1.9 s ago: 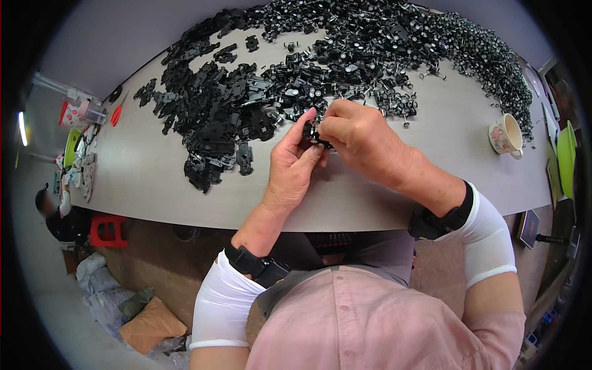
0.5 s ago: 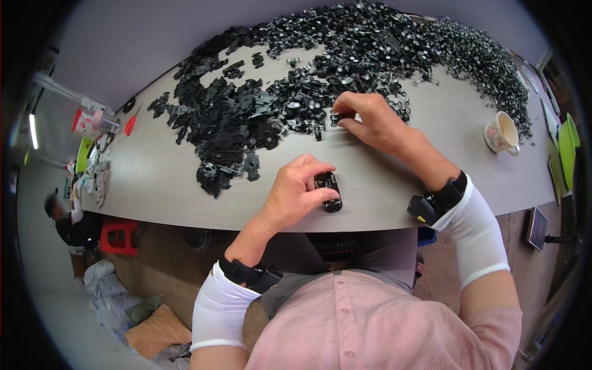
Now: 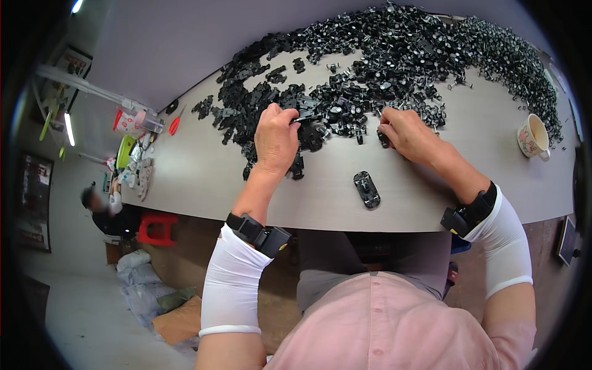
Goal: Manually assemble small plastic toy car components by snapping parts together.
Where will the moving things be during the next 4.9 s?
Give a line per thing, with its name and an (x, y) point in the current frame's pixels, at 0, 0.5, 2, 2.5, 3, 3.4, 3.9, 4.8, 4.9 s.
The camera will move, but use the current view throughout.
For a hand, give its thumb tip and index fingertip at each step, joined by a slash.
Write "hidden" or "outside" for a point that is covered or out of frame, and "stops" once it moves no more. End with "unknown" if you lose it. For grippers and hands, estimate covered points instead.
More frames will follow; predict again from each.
black toy car chassis: hidden (297, 126) (361, 131) (365, 131) (347, 135) (344, 140) (349, 142) (365, 129) (367, 129)
small black motor with wheels: (383, 138) (379, 143) (368, 126) (370, 127) hidden hidden hidden hidden hidden
metal axle with wheels: hidden hidden hidden hidden hidden hidden (397, 118) (383, 125) (385, 127)
left hand: (294, 123)/(296, 115) (296, 130)/(299, 123) (370, 142)/(362, 112) (375, 141)/(368, 111) (343, 129)/(346, 123) (338, 138)/(333, 134) (346, 140)/(345, 130) (366, 129)/(362, 122) (369, 128)/(364, 121)
right hand: (383, 124)/(386, 127) (384, 148)/(383, 136) (375, 134)/(377, 131) (378, 141)/(385, 139) (391, 107)/(392, 91) (392, 124)/(388, 119) (410, 119)/(403, 118) (395, 135)/(393, 117) (393, 138)/(389, 119)

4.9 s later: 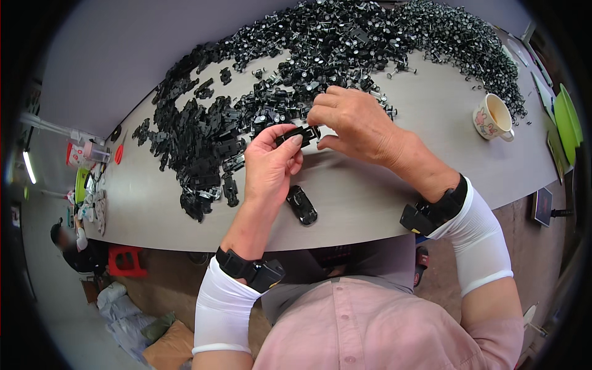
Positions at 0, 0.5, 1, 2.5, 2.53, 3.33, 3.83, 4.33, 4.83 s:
black toy car chassis: (297, 137) (292, 139) (296, 153) hidden hidden hidden hidden hidden hidden
black toy car chassis: hidden hidden hidden (269, 169) (271, 167) (265, 153) (261, 150) (269, 149) (275, 152)
small black motor with wheels: hidden hidden hidden hidden hidden hidden hidden (309, 132) (278, 151)
metal axle with wheels: (315, 132) (310, 136) (310, 150) hidden hidden hidden hidden hidden hidden
left hand: (298, 136)/(294, 128) (289, 139)/(289, 130) (296, 150)/(296, 141) (280, 168)/(266, 160) (285, 165)/(272, 158) (262, 155)/(265, 136) (256, 154)/(259, 138) (265, 155)/(263, 134) (285, 162)/(278, 131)
right hand: (327, 143)/(318, 123) (316, 145)/(312, 128) (318, 158)/(315, 139) (295, 170)/(294, 165) (291, 175)/(291, 170) (303, 143)/(299, 135) (313, 132)/(305, 132) (316, 138)/(316, 130) (289, 153)/(293, 147)

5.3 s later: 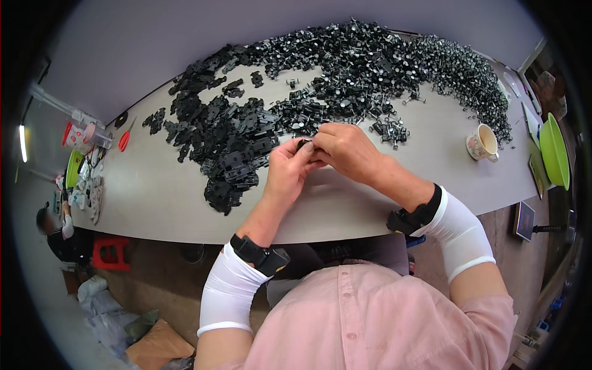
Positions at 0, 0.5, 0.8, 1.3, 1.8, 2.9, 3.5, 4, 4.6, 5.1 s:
black toy car chassis: (304, 146) (309, 122) (305, 124) (305, 128) (314, 136) (324, 201) stops
small black motor with wheels: hidden hidden hidden hidden hidden (314, 156) (319, 138) (325, 136) (338, 112) hidden
left hand: (312, 146)/(317, 137) (304, 120)/(305, 117) (297, 120)/(297, 114) (304, 123)/(296, 123) (317, 133)/(310, 135) (295, 136)/(295, 138) (314, 140)/(316, 131) (316, 136)/(321, 134) (313, 151)/(313, 137) (319, 150)/(317, 138)
right hand: (319, 152)/(321, 146) (362, 130)/(363, 128) (373, 150)/(373, 142) (362, 151)/(365, 139) (334, 147)/(321, 114) (324, 157)/(322, 148) (326, 142)/(321, 129) (326, 144)/(318, 130) (343, 120)/(343, 117) (352, 131)/(351, 127)

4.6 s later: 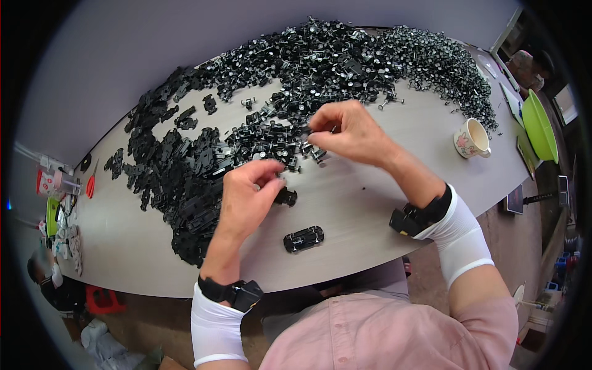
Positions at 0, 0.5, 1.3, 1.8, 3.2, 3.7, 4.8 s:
black toy car chassis: hidden hidden (279, 177) (279, 179) (276, 159) (280, 160) (235, 151)
small black motor with wheels: hidden hidden (320, 133) (304, 157) (295, 157) (289, 158) hidden
left hand: (284, 182)/(281, 166) (291, 180)/(285, 166) (259, 196)/(255, 185) (270, 192)/(268, 182) (278, 175)/(278, 143) (287, 171)/(280, 137) (235, 148)/(236, 140)
right hand: (313, 141)/(314, 137) (327, 152)/(325, 147) (328, 138)/(329, 138) (309, 159)/(310, 159) (299, 166)/(294, 162) (297, 158)/(298, 152) (296, 194)/(282, 185)

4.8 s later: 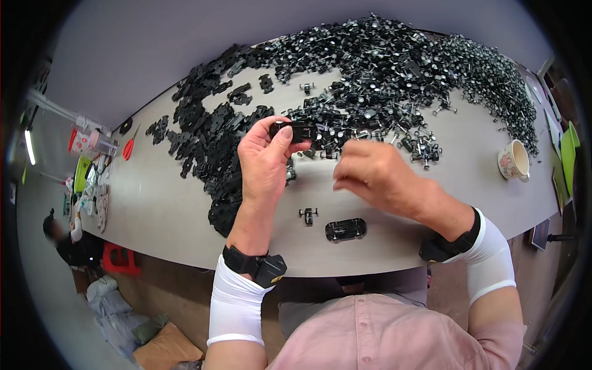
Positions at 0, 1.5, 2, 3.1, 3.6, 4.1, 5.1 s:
black toy car chassis: (292, 132) (334, 155) (340, 159) (361, 210) stops
black toy car chassis: hidden hidden hidden hidden hidden (274, 151) (344, 156)
left hand: (293, 129)/(294, 121) (331, 150)/(325, 148) (336, 154)/(332, 152) (290, 134)/(292, 128) (276, 151)/(278, 144) (268, 160)/(267, 143) (323, 160)/(330, 156)
right hand: (346, 184)/(336, 173) (387, 148)/(387, 131) (363, 166)/(360, 148) (366, 162)/(369, 156) (379, 157)/(375, 150) (381, 159)/(377, 149) (371, 156)/(365, 147)

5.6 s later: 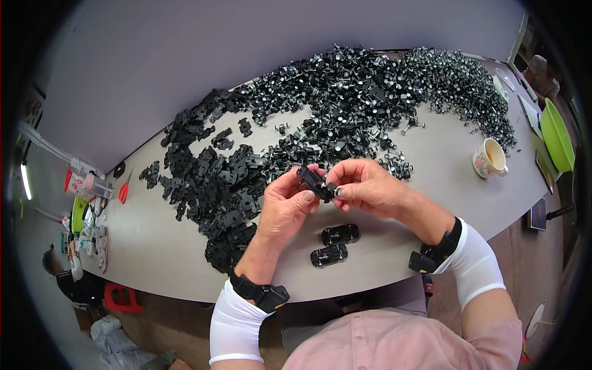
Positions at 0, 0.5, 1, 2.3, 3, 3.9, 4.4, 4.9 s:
black toy car chassis: (314, 183) (315, 181) (320, 182) (278, 175) (297, 182) (280, 182) (304, 182) (309, 186)
small black motor with wheels: (333, 191) (326, 171) (326, 179) hidden hidden hidden hidden hidden
left hand: (313, 191)/(313, 165) (316, 189)/(310, 161) (328, 196)/(317, 160) (272, 172)/(274, 167) (293, 182)/(290, 180) (275, 174)/(271, 175) (299, 180)/(294, 182) (307, 184)/(301, 187)
right hand: (336, 190)/(329, 184) (335, 176)/(334, 168) (334, 185)/(335, 183) (358, 171)/(357, 163) (396, 170)/(395, 167) (390, 170)/(384, 165) (370, 167)/(372, 152) (386, 175)/(386, 167)

